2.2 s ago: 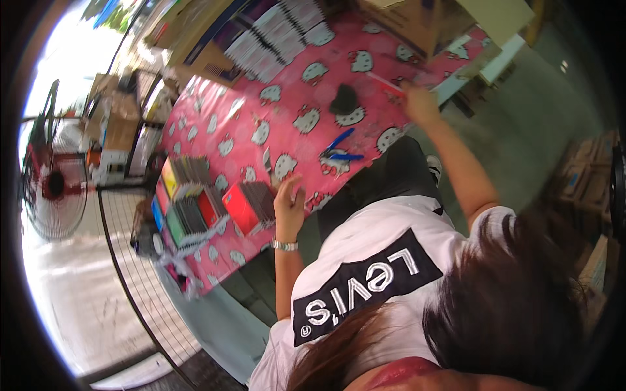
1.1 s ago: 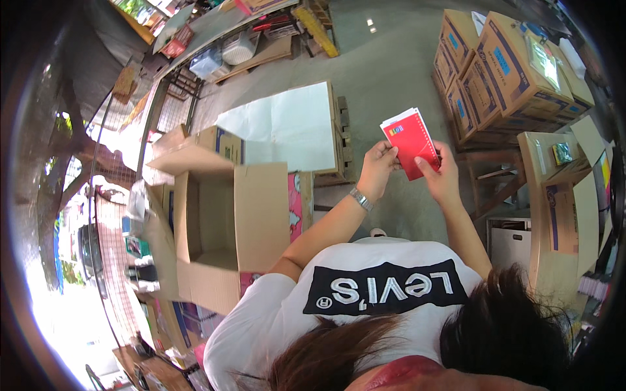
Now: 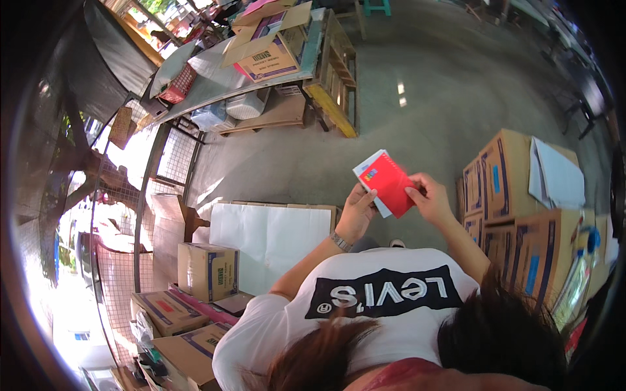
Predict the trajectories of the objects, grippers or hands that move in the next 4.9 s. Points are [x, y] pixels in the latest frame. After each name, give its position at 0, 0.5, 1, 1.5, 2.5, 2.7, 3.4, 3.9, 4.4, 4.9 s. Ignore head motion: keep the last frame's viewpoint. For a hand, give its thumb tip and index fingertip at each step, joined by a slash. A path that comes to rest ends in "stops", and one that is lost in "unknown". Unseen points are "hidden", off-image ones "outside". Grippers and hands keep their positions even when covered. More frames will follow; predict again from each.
red notebook cover: [389, 184] [288, 97] [239, 63] [233, 34] [239, 32] [239, 31] [238, 35] [243, 28] [237, 7] [245, 15]
stack of lined punched pages: [370, 168] [273, 102] [224, 73] [223, 42] [245, 35] [244, 35] [243, 44] [247, 40] [245, 39] [242, 38]
left hand: [373, 189]/[376, 180] [287, 115]/[285, 108] [238, 79]/[232, 76] [232, 48]/[230, 46] [243, 44]/[243, 42] [243, 43]/[243, 41] [242, 40]/[246, 40] [243, 42]/[245, 39] [240, 44]/[241, 38] [238, 43]/[238, 38]
right hand: [408, 189]/[408, 182] [336, 77]/[337, 76] [299, 18]/[300, 16] [284, 28]/[284, 25] [288, 32]/[288, 27] [288, 30]/[289, 26] [245, 33]/[242, 34] [254, 38]/[257, 37] [257, 11]/[258, 11] [266, 17]/[266, 18]

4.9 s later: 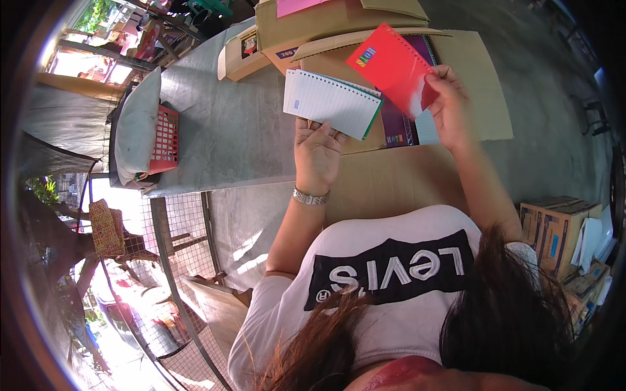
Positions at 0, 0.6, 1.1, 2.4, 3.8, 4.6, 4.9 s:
red notebook cover: [395, 70] [397, 172] [468, 145] [389, 147] stops
stack of lined punched pages: [331, 104] [333, 108] [329, 108] [319, 111] [341, 123] [328, 120] [336, 119]
green notebook cover: [373, 119] [375, 120] [438, 84] [386, 76] stops
left hand: [328, 123]/[314, 98] [325, 124]/[316, 99] [323, 123]/[314, 100] [293, 131]/[268, 115] [324, 138]/[312, 118] [310, 135]/[307, 127] [317, 136]/[312, 128]
right hand: [431, 75]/[424, 75] [383, 115]/[389, 115] [475, 84]/[475, 77] [363, 110]/[365, 98] [367, 129]/[370, 109] [354, 109]/[350, 97] [358, 109]/[355, 101]

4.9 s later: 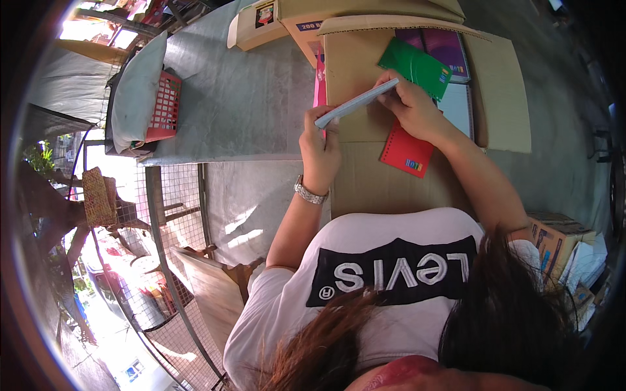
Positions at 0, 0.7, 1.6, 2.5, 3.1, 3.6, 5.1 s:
stack of lined punched pages: [356, 103] [386, 98] [363, 100] [366, 101] [366, 101] [366, 101] [350, 83]
thin bunch of lined sheets: [457, 108] [457, 108] [457, 108] [460, 102] [460, 111] [499, 109] [381, 96]
left hand: [334, 118]/[329, 109] [395, 118]/[369, 81] [339, 114]/[339, 99] [340, 115]/[338, 96] [341, 115]/[339, 95] [342, 115]/[340, 95] [341, 110]/[337, 89]
right hand: [380, 96]/[378, 87] [396, 94]/[373, 79] [450, 124]/[443, 119] [458, 125]/[442, 117] [454, 120]/[455, 113] [510, 103]/[504, 89] [395, 108]/[392, 106]

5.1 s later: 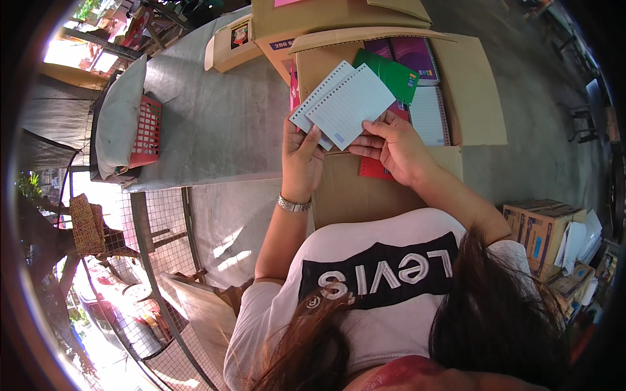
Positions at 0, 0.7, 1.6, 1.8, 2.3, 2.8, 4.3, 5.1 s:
red notebook cover: [378, 161] [378, 161] [378, 161] [378, 161] [378, 161] [378, 161] [452, 48] [437, 13]
stack of lined punched pages: [323, 98] [322, 108] [319, 104] [324, 109] [317, 115] [316, 114] [288, 182] [229, 182]
green notebook cover: [390, 75] [390, 75] [390, 75] [390, 75] [390, 75] [390, 74] [428, 122] [428, 122]
cardboard box of notebooks: [389, 125] [389, 125] [389, 125] [389, 125] [389, 125] [389, 125] [389, 125] [375, 108]
left hand: [315, 125]/[311, 105] [299, 130]/[296, 113] [301, 120]/[298, 108] [298, 125]/[296, 103] [298, 134]/[292, 118] [298, 132]/[292, 115] [278, 202]/[267, 179] [238, 201]/[240, 187]
right hand: [367, 118]/[364, 116] [358, 104]/[359, 80] [349, 104]/[349, 91] [354, 99]/[349, 94] [411, 104]/[423, 100] [411, 85]/[421, 74] [436, 29]/[433, 30] outside

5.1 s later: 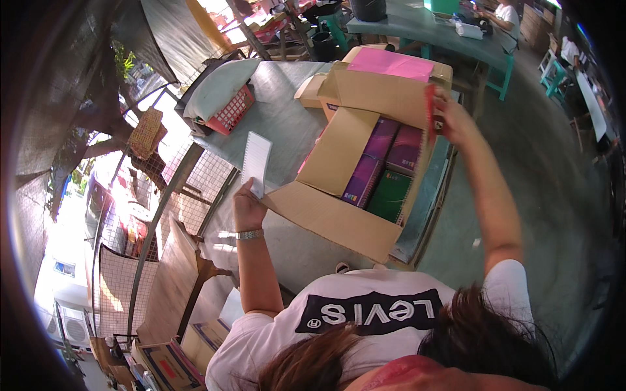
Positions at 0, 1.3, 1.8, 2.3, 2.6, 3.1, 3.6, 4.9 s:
red notebook cover: [430, 112] [271, 350] [285, 380] outside outside outside outside outside
stack of lined punched pages: [256, 163] [281, 325] [292, 390] outside outside outside outside outside
left hand: [253, 176]/[260, 170] [272, 328]/[258, 313] outside outside outside outside outside outside
right hand: [437, 95]/[432, 91] [272, 316]/[258, 309] [278, 356]/[260, 349] outside outside outside outside outside

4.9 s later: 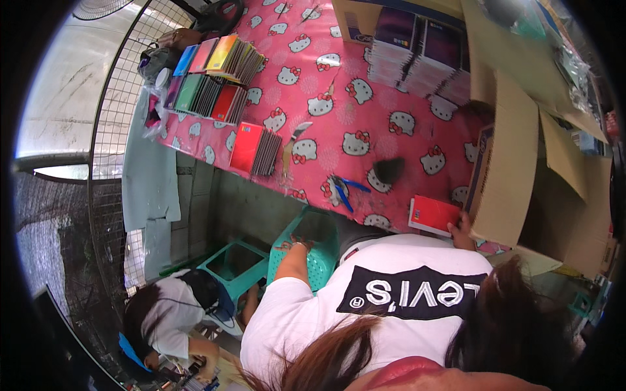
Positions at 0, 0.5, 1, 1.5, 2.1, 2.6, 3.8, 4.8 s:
red notebook cover: [435, 214] [412, 207] [350, 193] [312, 192] [319, 200] [313, 198] [318, 204] [312, 201]
stack of lined punched pages: [428, 228] [404, 218] [342, 201] [314, 188] [308, 189] [298, 187] [301, 191] [308, 196]
teal plastic stool: [308, 249] [297, 227] [345, 235] hidden hidden [324, 231] stops
dark green pad: [389, 170] [389, 170] [389, 170] [389, 170] [389, 170] [389, 170] [389, 170] [320, 201]
left hand: [314, 245]/[306, 238] [311, 229]/[304, 228] [287, 210]/[285, 213] [301, 186]/[292, 163] [316, 194]/[322, 189] [315, 198]/[317, 191] [315, 199]/[320, 191] [310, 201]/[309, 191]
right hand: [449, 227]/[457, 211] [429, 222]/[437, 212] [364, 203]/[369, 196] [327, 196]/[332, 189] [333, 201]/[332, 191] [415, 183]/[417, 174] [326, 203]/[326, 191] [322, 214]/[318, 200]

